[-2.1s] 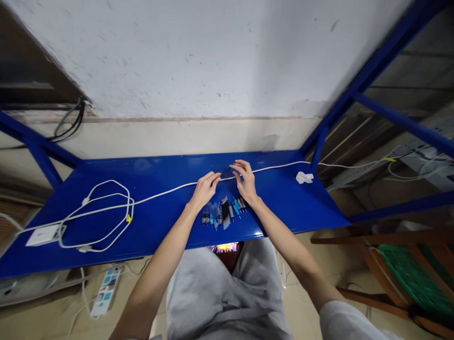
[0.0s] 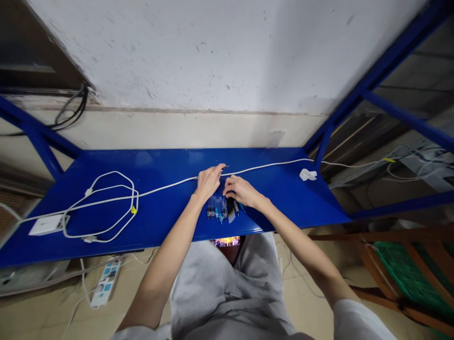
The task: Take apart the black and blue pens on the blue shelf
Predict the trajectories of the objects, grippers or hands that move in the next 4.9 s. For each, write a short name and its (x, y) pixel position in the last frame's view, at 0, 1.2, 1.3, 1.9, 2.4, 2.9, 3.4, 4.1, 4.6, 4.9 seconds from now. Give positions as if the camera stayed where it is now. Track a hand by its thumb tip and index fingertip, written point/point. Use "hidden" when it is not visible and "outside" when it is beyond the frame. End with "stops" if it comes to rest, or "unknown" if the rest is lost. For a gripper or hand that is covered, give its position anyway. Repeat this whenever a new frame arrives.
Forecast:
clear pen with grey grip: (213, 173) (214, 172) (216, 170) (216, 172) (223, 171) (223, 172) (224, 174) (220, 175) (225, 172) (229, 172)
left hand: (219, 172)/(225, 166) (226, 170)/(226, 173) (228, 168)/(228, 171) (227, 171)/(227, 173) (225, 171)/(229, 169) (227, 172)/(230, 169) (230, 173)/(230, 174) stops
right hand: (225, 195)/(224, 197) (232, 166)/(229, 169) (235, 165)/(232, 167) (231, 166)/(228, 169) (230, 169)/(230, 169) (228, 171)/(230, 171) (234, 170)/(234, 173) (253, 182)/(250, 175) (238, 165)/(235, 166) (237, 168)/(235, 168)

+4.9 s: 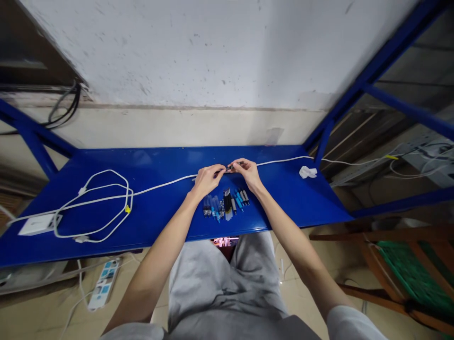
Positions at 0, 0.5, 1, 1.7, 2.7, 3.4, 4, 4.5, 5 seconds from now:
left hand: (225, 170)/(227, 170) (226, 170)/(227, 170) (226, 176)/(235, 158) (225, 169)/(227, 169) stops
right hand: (234, 164)/(232, 165) (233, 164)/(233, 165) (226, 171)/(224, 171) (235, 165)/(234, 163) (238, 161)/(238, 159) (239, 160)/(240, 158) (239, 160)/(240, 158) (239, 160)/(240, 158) (232, 165)/(233, 164)

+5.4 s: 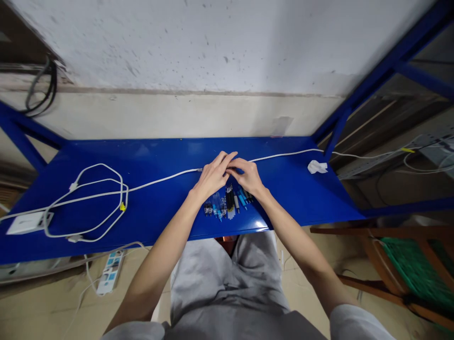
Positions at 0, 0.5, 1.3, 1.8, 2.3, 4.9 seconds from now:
left hand: (227, 171)/(237, 153) (232, 174)/(244, 149) (226, 163)/(227, 163) (228, 163)/(227, 160) (227, 165)/(228, 165) unknown
right hand: (227, 170)/(224, 170) (228, 165)/(227, 164) (233, 162)/(234, 159) (236, 157)/(236, 161) (237, 160)/(237, 163) unknown

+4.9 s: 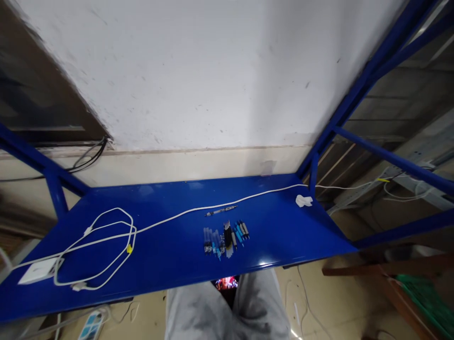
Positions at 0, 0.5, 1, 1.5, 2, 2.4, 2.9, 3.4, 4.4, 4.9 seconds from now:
clear pen barrel: (207, 240) (207, 240) (207, 240) (205, 236) (199, 218) (201, 209) (215, 204) (219, 203) (213, 199) (215, 192)

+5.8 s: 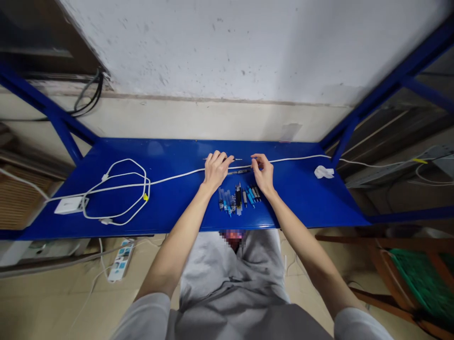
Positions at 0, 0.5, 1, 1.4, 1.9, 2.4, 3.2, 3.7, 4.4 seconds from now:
thin black ink refill: (238, 160) (228, 159) (229, 161) (228, 160) (228, 160) (232, 163) (238, 164) stops
right hand: (253, 159)/(250, 157) (256, 206)/(252, 176) (244, 192)/(241, 186) (234, 197)/(234, 195) (234, 196)/(234, 193) (241, 163)/(244, 161) (243, 162)/(242, 163) (241, 164)/(240, 164) (243, 161)/(242, 162)

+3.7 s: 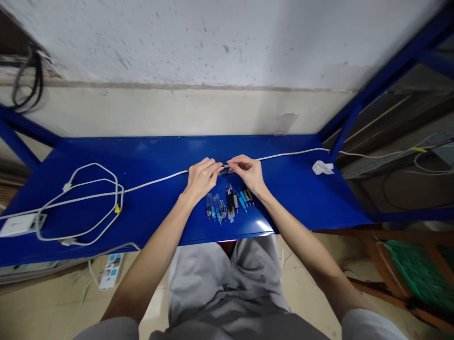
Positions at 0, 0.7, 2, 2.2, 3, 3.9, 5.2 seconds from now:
clear pen barrel: (214, 168) (214, 167) (214, 167) (215, 169) (207, 174) (213, 172) (225, 166)
grey pen grip tip: (250, 195) (250, 195) (250, 195) (250, 195) (250, 195) (234, 166) (237, 163)
right hand: (229, 165)/(228, 164) (232, 162)/(231, 162) (230, 165)/(230, 163) (227, 167)/(231, 166) (251, 210)/(245, 183) (233, 156)/(232, 166) (233, 161)/(232, 160)

